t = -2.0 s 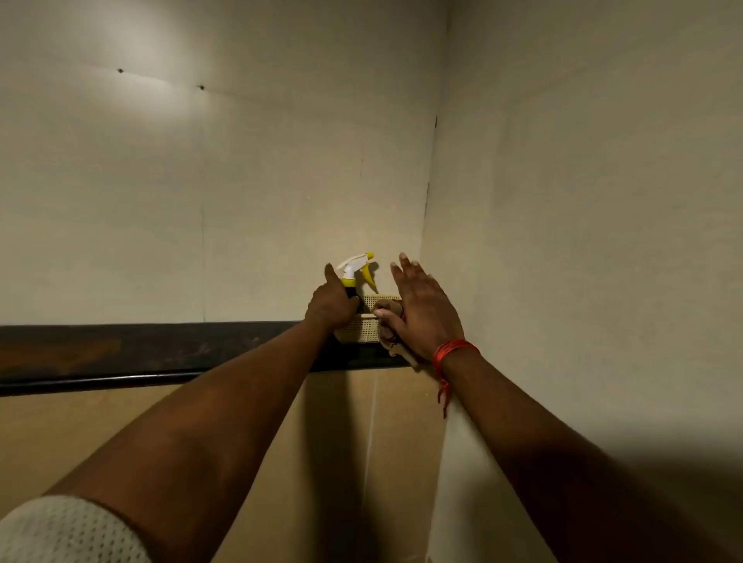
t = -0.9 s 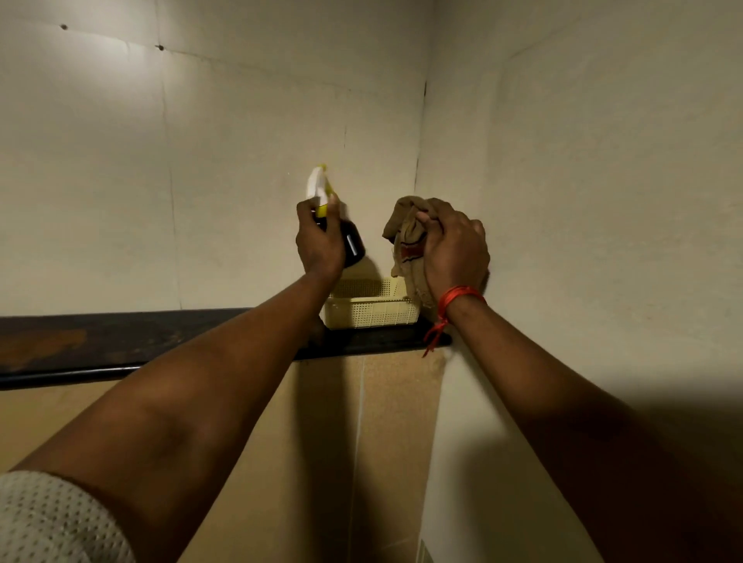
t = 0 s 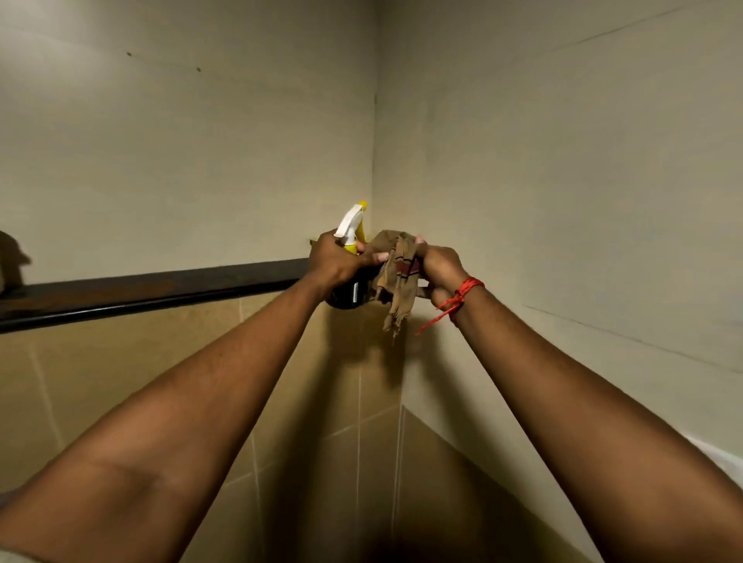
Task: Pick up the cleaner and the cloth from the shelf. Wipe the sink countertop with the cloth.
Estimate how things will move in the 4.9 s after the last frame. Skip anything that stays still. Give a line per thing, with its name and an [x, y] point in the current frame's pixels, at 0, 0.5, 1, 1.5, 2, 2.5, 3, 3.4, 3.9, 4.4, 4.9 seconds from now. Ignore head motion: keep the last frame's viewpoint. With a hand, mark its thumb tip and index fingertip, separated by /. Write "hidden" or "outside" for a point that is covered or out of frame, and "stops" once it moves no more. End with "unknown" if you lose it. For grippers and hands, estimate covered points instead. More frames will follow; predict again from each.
black spray bottle with white and yellow trigger: [348, 269] [440, 347] outside outside outside outside outside outside outside outside outside
brown cloth with red stripe: [396, 274] [476, 432] outside hidden hidden outside outside outside outside outside outside
left hand: [386, 254]/[361, 255] [508, 365]/[520, 302] outside outside outside outside outside outside outside outside outside
right hand: [412, 238]/[399, 251] [513, 394]/[496, 377] outside unknown

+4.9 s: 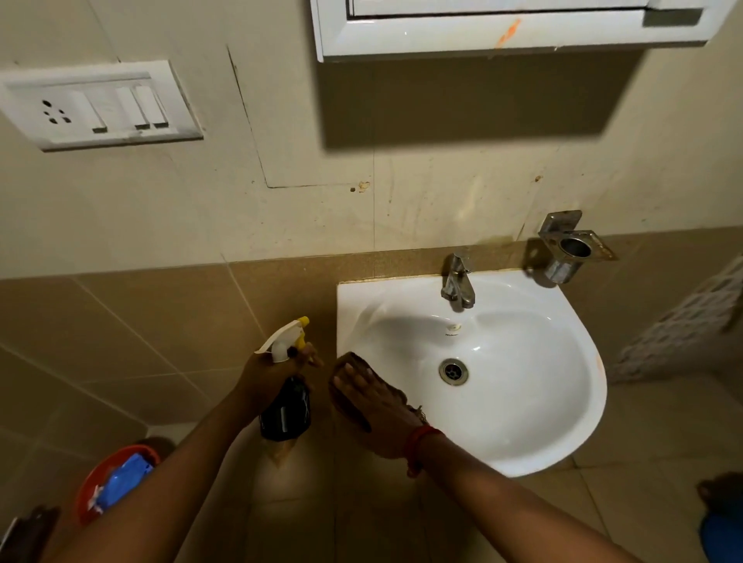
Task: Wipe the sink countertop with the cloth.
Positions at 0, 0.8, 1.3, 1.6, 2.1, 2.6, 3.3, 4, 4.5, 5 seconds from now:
black spray bottle with white and yellow trigger: [286, 389] [296, 391] [262, 479] [266, 488] [271, 466] [312, 527] [312, 387] [342, 379] [450, 413] [474, 380]
brown cloth with red stripe: [363, 392] [420, 299] [347, 339] [348, 345] [339, 400] [475, 466] [377, 409] [472, 472] [491, 461] [511, 450]
left hand: [313, 351]/[307, 327] [321, 359]/[320, 331] [315, 447]/[318, 422] [319, 458]/[326, 427] [294, 439]/[294, 427] [340, 483]/[351, 466] [367, 364]/[365, 358] [398, 364]/[396, 360] [511, 419]/[528, 404] [529, 372]/[523, 376]
right hand: [349, 416]/[338, 372] [414, 303]/[428, 282] [336, 333]/[328, 311] [327, 338]/[332, 315] [333, 401]/[357, 363] [488, 488]/[482, 446] [350, 434]/[365, 424] [501, 467]/[552, 465] [484, 435]/[501, 463] [499, 429]/[525, 452]

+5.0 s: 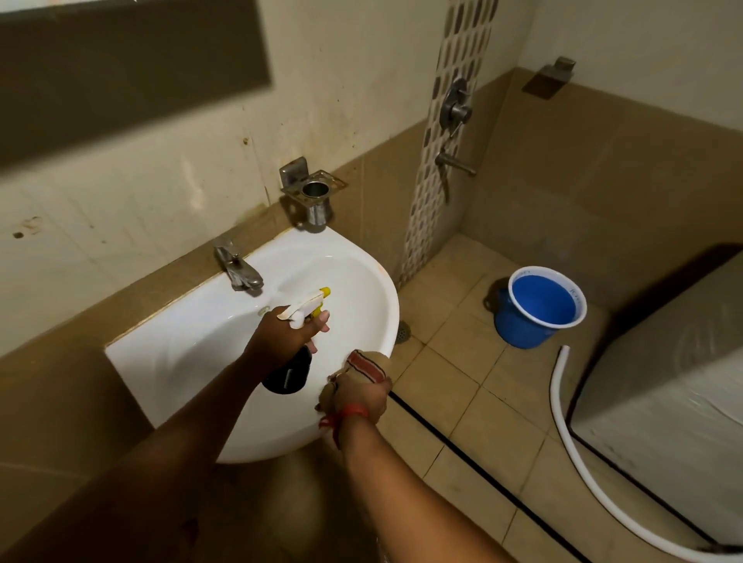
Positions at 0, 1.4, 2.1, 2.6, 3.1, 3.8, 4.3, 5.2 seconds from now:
black spray bottle with white and yellow trigger: [291, 348] [305, 326] [294, 331] [258, 359] [264, 349] [224, 491] outside [75, 553]
brown cloth with red stripe: [358, 376] [379, 316] [342, 265] [279, 278] [337, 269] [368, 369] [164, 445] [142, 354]
left hand: [327, 312]/[327, 317] [329, 299]/[327, 297] [299, 304]/[297, 304] [259, 318]/[260, 323] [263, 318]/[268, 315] [229, 432]/[232, 436] outside [71, 502]/[62, 475]
right hand: [340, 369]/[368, 370] [370, 327]/[370, 320] [332, 271]/[353, 249] [264, 309]/[247, 272] [339, 275]/[352, 239] [335, 387]/[331, 393] [115, 470]/[128, 463] [153, 351]/[144, 321]

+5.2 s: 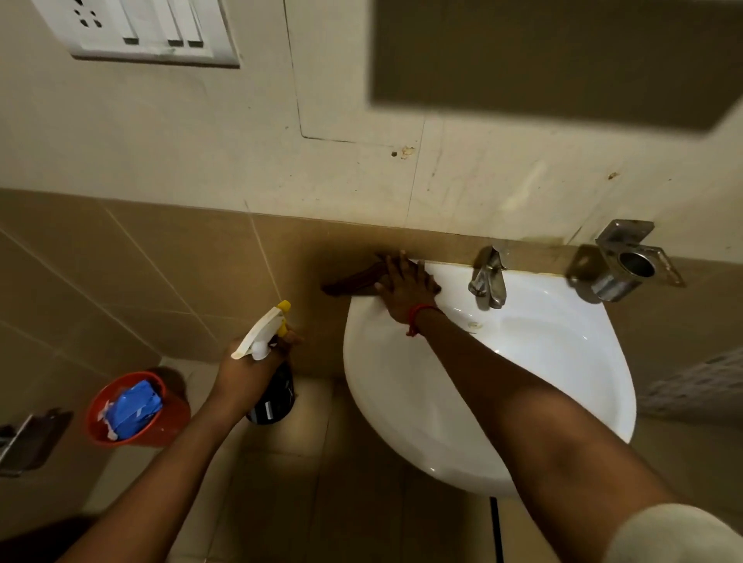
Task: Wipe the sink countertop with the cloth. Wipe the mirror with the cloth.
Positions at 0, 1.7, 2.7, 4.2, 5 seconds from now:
black spray bottle with white and yellow trigger: [268, 373] hidden hidden outside hidden
brown cloth with red stripe: [377, 280] hidden hidden outside hidden

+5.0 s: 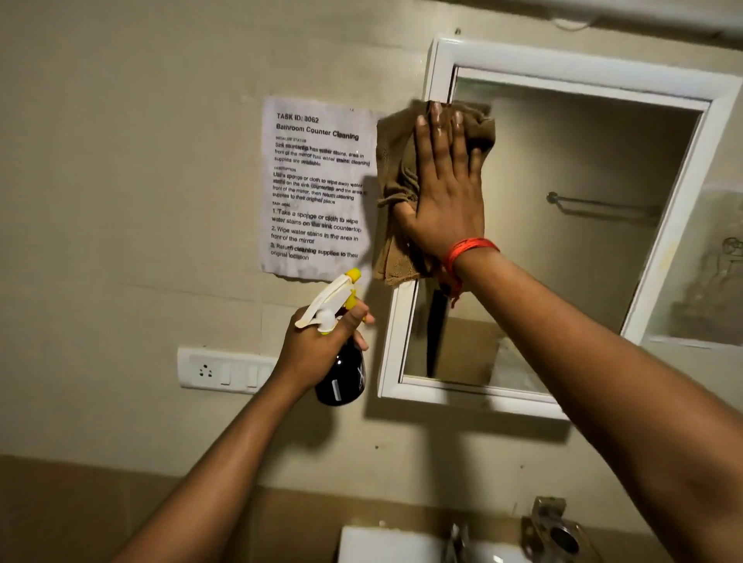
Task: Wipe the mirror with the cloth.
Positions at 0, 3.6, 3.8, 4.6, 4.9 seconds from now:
black spray bottle with white and yellow trigger: [339, 349] [532, 462] [557, 466] [593, 386] [582, 371]
brown cloth with red stripe: [420, 186] [595, 429] [610, 414] [609, 339] [659, 163]
left hand: [364, 301]/[370, 298] [581, 420]/[551, 384] [600, 424]/[573, 418] [630, 339]/[602, 340] [616, 320]/[591, 322]
right hand: [395, 206]/[425, 137] [596, 454]/[569, 453] [580, 454]/[565, 460] [624, 308]/[636, 300] [702, 122]/[713, 115]

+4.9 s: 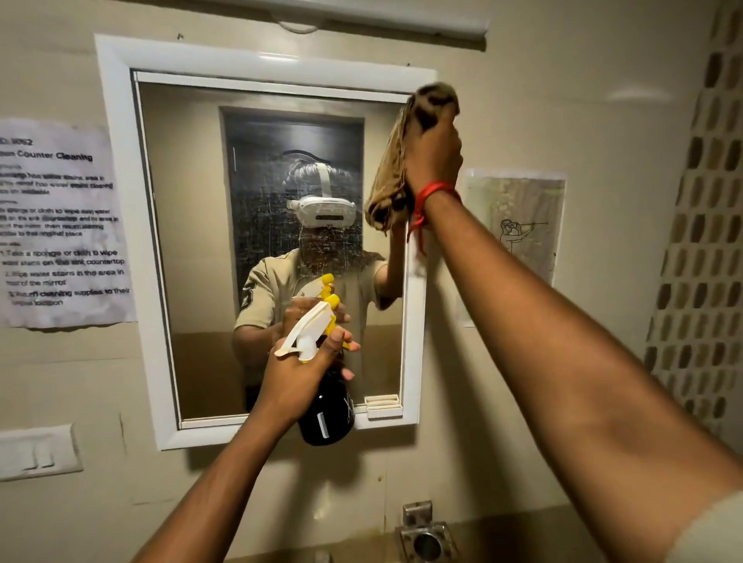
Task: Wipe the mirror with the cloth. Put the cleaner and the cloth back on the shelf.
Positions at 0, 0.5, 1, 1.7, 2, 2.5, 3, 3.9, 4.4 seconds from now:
black spray bottle with white and yellow trigger: [322, 383] [313, 395] [314, 441] [303, 449] [313, 438] [311, 399] [195, 278] outside hidden
brown cloth with red stripe: [402, 157] [405, 236] [404, 428] [396, 418] [392, 449] [401, 268] [334, 72] outside outside
left hand: [340, 323]/[344, 326] [332, 339]/[338, 345] [337, 380]/[340, 386] [320, 394]/[329, 393] [332, 382]/[339, 384] [332, 332]/[336, 337] [207, 203]/[228, 222] outside unknown
right hand: [415, 114]/[433, 107] [417, 199]/[410, 216] [407, 408]/[411, 402] [399, 428]/[407, 400] [415, 409]/[408, 405] [415, 222]/[420, 222] [311, 59]/[313, 63] outside outside

